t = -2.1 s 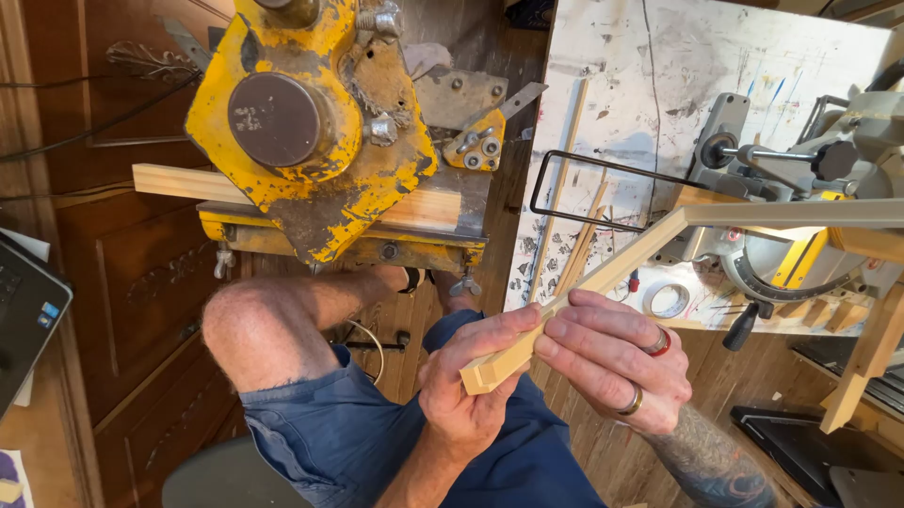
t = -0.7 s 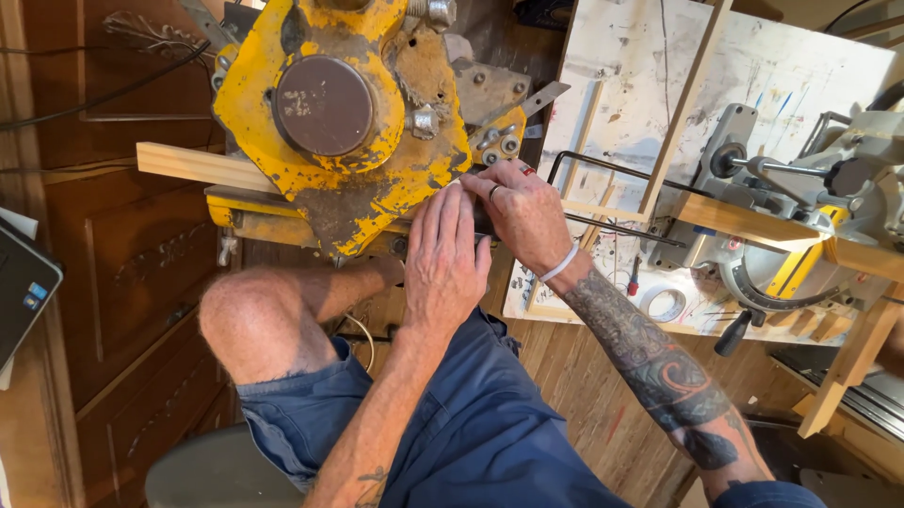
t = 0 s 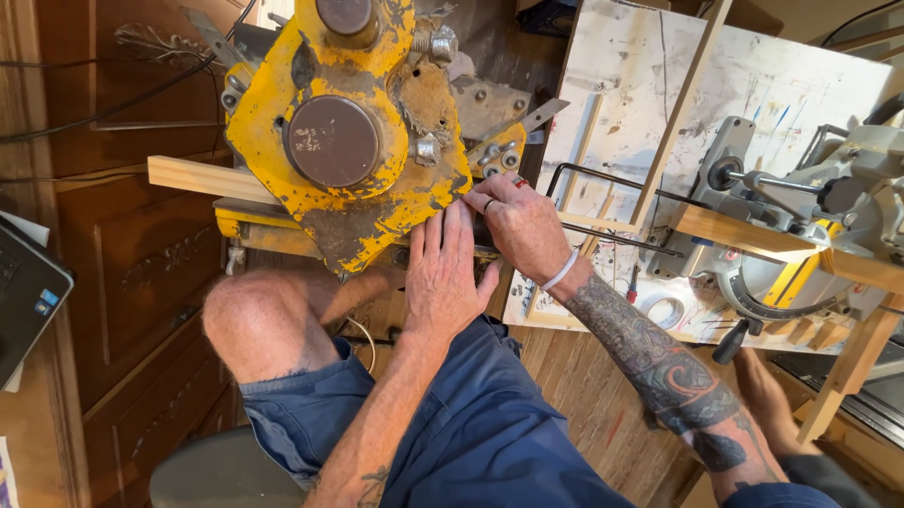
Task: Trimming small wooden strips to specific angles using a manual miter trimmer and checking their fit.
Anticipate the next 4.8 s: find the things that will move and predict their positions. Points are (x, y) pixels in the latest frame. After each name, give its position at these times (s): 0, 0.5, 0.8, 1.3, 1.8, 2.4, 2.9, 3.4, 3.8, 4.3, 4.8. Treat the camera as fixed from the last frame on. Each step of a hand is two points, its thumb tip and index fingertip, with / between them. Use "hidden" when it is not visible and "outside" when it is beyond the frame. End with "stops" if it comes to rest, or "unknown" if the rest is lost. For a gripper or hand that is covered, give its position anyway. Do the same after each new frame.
large L-shaped wooden frame half: (636, 226) (634, 227) (634, 227) (635, 227) (640, 228) (641, 230) (579, 235) (627, 216) (618, 203) (661, 208) (674, 196)
short wooden strip: hidden hidden hidden hidden hidden hidden hidden hidden hidden (477, 217) (504, 244)
left hand: (497, 264)/(466, 208) (496, 265)/(467, 205) (491, 268)/(466, 204) (491, 268)/(463, 202) (496, 267)/(467, 204) (494, 268)/(467, 203) (507, 274)/(481, 215) (586, 256)/(608, 225) (470, 246)/(462, 195) (487, 241)/(468, 215) (519, 255)/(508, 230)
right hand: (485, 206)/(465, 200) (484, 204)/(463, 197) (483, 204)/(461, 196) (482, 205)/(459, 197) (482, 205)/(459, 198) (481, 204)/(464, 200) (472, 227)/(479, 233) (456, 159)/(444, 171) (466, 192)/(448, 184) (520, 227)/(500, 217) (544, 249)/(532, 238)

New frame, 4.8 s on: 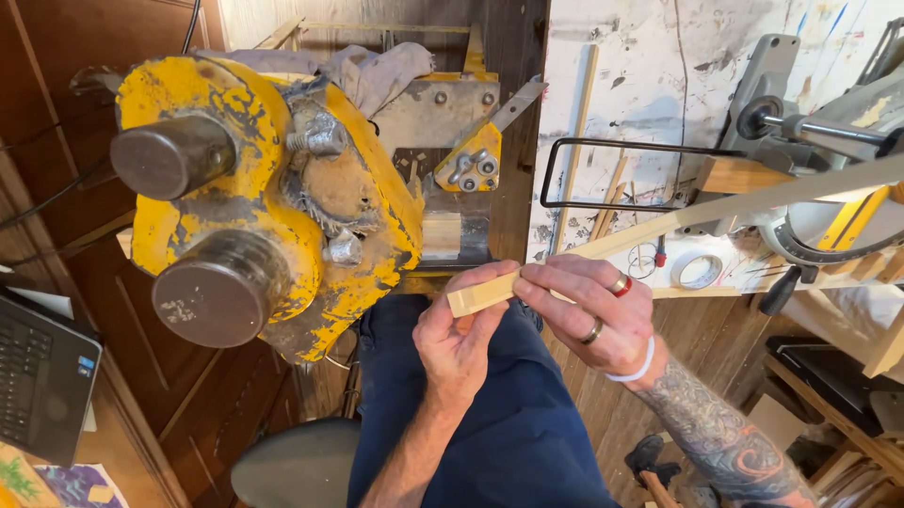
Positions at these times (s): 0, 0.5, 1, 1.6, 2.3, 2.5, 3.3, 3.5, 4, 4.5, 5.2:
large L-shaped wooden frame half: (675, 220) (679, 224) (681, 232) (678, 234) (642, 215) (641, 215) (638, 219) (636, 221) (628, 224) stops
short wooden strip: (489, 292) (492, 300) (489, 292) (456, 228) hidden hidden hidden hidden hidden hidden hidden
left hand: (509, 298)/(493, 271) (516, 301)/(505, 277) (508, 296)/(495, 268) (472, 239)/(461, 222) (481, 265)/(449, 214) (482, 277)/(451, 217) (479, 277)/(445, 222) stops
right hand: (532, 295)/(515, 289) (542, 307)/(519, 296) (539, 297)/(519, 290) (506, 240)/(483, 229) (468, 210)/(452, 211) (470, 212)/(451, 212) (466, 212)/(448, 212) (465, 213)/(446, 212) (466, 210)/(462, 218) (464, 211)/(460, 221) (458, 214)/(442, 212)

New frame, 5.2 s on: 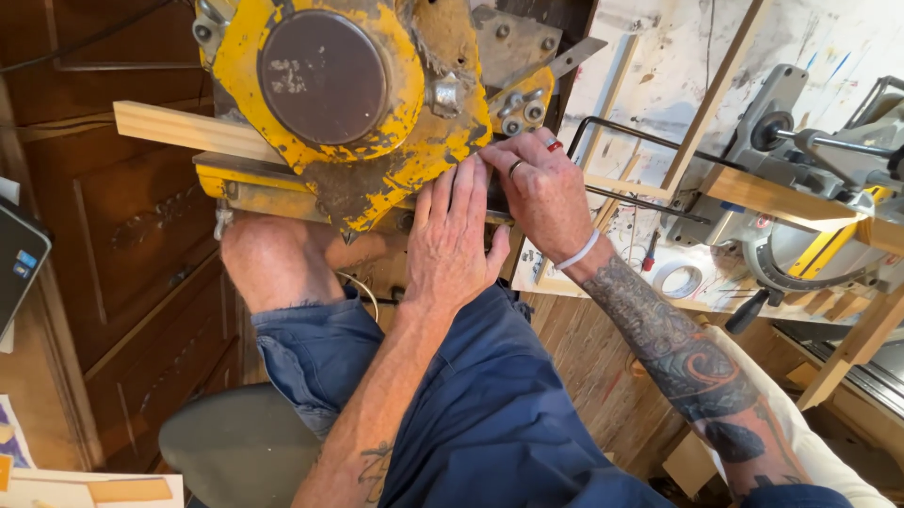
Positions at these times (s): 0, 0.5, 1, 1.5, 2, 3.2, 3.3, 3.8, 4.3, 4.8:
large L-shaped wooden frame half: (667, 192) (667, 192) (667, 191) (668, 194) (681, 198) (733, 220) (738, 214) (772, 213) (717, 202) (685, 191)
short wooden strip: hidden hidden hidden hidden hidden (565, 264) (564, 263) (540, 231) (504, 168) hidden
left hand: (504, 230)/(483, 165) (502, 228)/(483, 163) (501, 229)/(484, 165) (503, 228)/(482, 163) (505, 226)/(487, 161) (573, 278)/(563, 247) (573, 274)/(564, 243) (544, 247)/(535, 213) (503, 215)/(500, 190) (523, 220)/(495, 164)
right hand: (495, 160)/(479, 155) (497, 159)/(482, 156) (499, 160)/(484, 158) (498, 161)/(479, 156) (503, 163)/(482, 152) (614, 269)/(609, 257) (610, 265)/(609, 255) (588, 241)/(578, 234) (540, 177)/(527, 175) (507, 161)/(493, 158)

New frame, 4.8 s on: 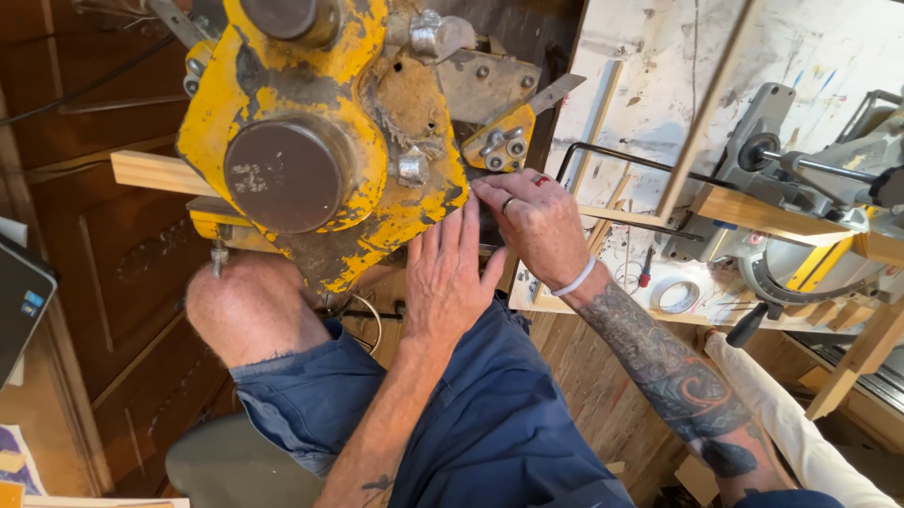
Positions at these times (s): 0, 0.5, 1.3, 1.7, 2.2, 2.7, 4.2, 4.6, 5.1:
large L-shaped wooden frame half: (661, 220) (653, 220) (648, 223) (645, 222) (643, 222) (647, 220) (720, 277) (727, 315) (684, 376)
short wooden strip: hidden hidden hidden hidden hidden hidden (510, 300) (561, 393) (539, 415)
left hand: (506, 249)/(474, 196) (502, 252)/(465, 196) (494, 258)/(463, 195) (494, 259)/(463, 195) (495, 262)/(463, 196) (496, 259)/(462, 193) (506, 313)/(453, 266) (532, 378)/(519, 338) (480, 391)/(470, 359)
right hand: (487, 193)/(473, 190) (485, 198)/(466, 187) (482, 198)/(463, 186) (481, 196)/(461, 186) (480, 195)/(461, 188) (482, 196)/(463, 187) (546, 299)/(528, 282) (576, 360)/(577, 356) (543, 418)/(535, 391)

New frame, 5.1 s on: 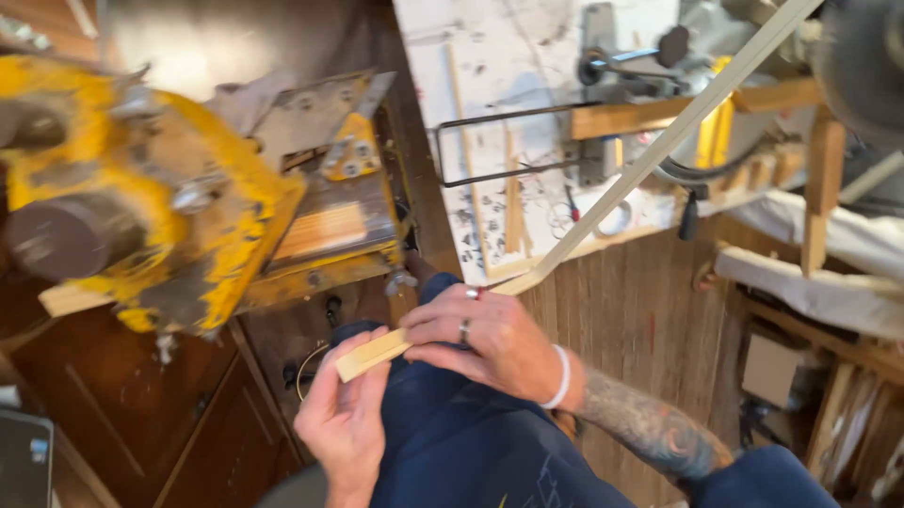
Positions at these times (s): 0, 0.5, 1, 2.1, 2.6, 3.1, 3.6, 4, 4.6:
large L-shaped wooden frame half: (538, 275) (538, 343) (503, 347) (485, 298) (502, 283) (508, 295) (503, 299) (498, 289) (529, 350)
short wooden strip: (379, 350) (449, 211) (483, 144) stops
left hand: (383, 361)/(368, 338) (436, 370)/(436, 354) (423, 366)/(422, 346) (324, 412)/(315, 393) (300, 393)/(295, 361) (224, 386)/(291, 336) (264, 452)/(285, 392) (297, 460)/(251, 432) (355, 286)/(354, 264)
right hand: (413, 356)/(402, 337) (504, 255)/(506, 249) (491, 142)/(493, 141) (515, 299)/(492, 279) (512, 285)/(515, 272) (523, 297)/(518, 296) (518, 292)/(513, 275) (513, 285)/(504, 264) (488, 365)/(518, 336)

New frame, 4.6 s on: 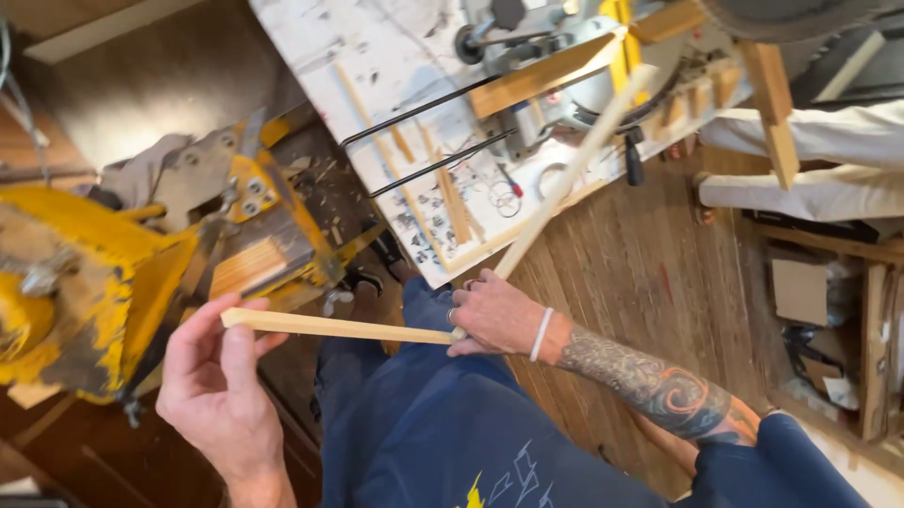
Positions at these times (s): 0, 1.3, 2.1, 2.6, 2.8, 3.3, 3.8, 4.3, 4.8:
large L-shaped wooden frame half: (460, 336) (578, 231) (530, 281) (555, 284) (581, 284) (661, 310) (669, 291) (663, 349) (674, 371)
thin L-shaped wooden frame half: (400, 188) (400, 188) (400, 188) (400, 188) (400, 188) (398, 179) (404, 192) (433, 198) (429, 244)
left hand: (233, 321)/(232, 301) (403, 242)/(405, 208) (425, 202)/(409, 179) (481, 223)/(472, 205) (517, 236)/(506, 226) (465, 272)/(469, 256) (447, 286)/(453, 286) (450, 282)/(451, 279) (462, 336)/(470, 335)
right hand: (447, 358)/(473, 323) (574, 251)/(576, 259) (532, 335)/(536, 328) (555, 276)/(542, 248) (565, 272)/(549, 256) (660, 308)/(646, 300) (664, 285)/(647, 279) (662, 345)/(647, 335) (673, 348)/(659, 337)

